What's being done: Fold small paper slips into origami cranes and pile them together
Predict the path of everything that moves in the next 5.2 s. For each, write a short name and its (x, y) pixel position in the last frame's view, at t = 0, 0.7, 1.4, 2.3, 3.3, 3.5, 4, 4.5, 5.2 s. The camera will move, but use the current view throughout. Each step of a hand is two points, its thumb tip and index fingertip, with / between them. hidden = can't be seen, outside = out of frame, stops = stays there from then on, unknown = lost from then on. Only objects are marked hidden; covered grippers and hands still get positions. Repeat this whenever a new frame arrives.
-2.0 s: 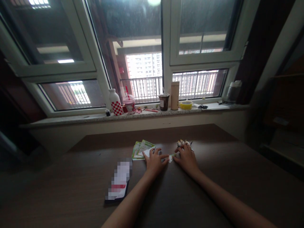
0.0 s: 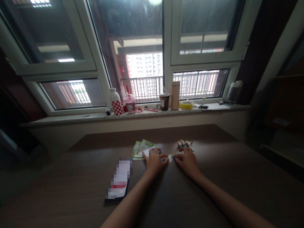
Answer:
right hand: (176, 157)/(173, 156) (177, 154)/(175, 153) (173, 158)/(176, 155) (173, 157)/(175, 155) (178, 153)/(176, 153) (177, 154)/(176, 154) (176, 154)/(177, 154) (173, 157)/(177, 155) (171, 162)/(176, 154)

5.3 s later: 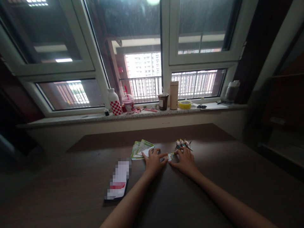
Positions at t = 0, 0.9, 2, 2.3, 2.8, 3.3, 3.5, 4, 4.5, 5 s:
right hand: (170, 161)/(175, 154) (173, 158)/(169, 154) (174, 156)/(172, 156) (174, 157)/(174, 157) (172, 156)/(173, 155) (173, 156)/(172, 152) (174, 156)/(171, 152) (175, 157)/(171, 156) (176, 160)/(170, 158) (174, 160)/(171, 159)

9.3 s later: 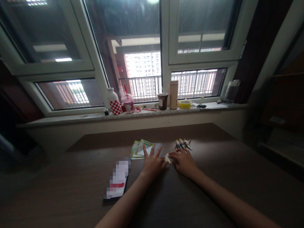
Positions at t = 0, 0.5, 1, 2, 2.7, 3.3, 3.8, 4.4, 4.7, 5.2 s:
left hand: (169, 162)/(168, 157) (169, 162)/(167, 161) (168, 161)/(168, 155) (169, 160)/(167, 155) (168, 161)/(167, 155) (169, 161)/(168, 155) (167, 162)/(165, 162) (165, 159)/(163, 156) (166, 161)/(166, 159) (164, 157)/(164, 157)

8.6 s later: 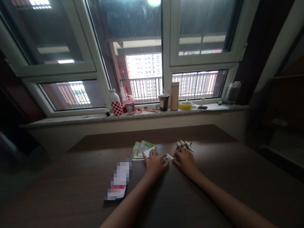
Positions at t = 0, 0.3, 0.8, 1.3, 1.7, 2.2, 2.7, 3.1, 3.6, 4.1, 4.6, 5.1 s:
left hand: (169, 161)/(167, 155) (169, 161)/(167, 155) (169, 161)/(168, 155) (170, 163)/(168, 161) (168, 161)/(165, 163) (168, 162)/(169, 157) (167, 162)/(168, 157) (167, 162)/(166, 158) (167, 164)/(166, 157) (167, 164)/(167, 158) stops
right hand: (173, 158)/(174, 157) (172, 160)/(168, 158) (172, 160)/(167, 158) (172, 159)/(167, 158) (173, 159)/(168, 158) (173, 160)/(168, 158) (173, 161)/(170, 159) stops

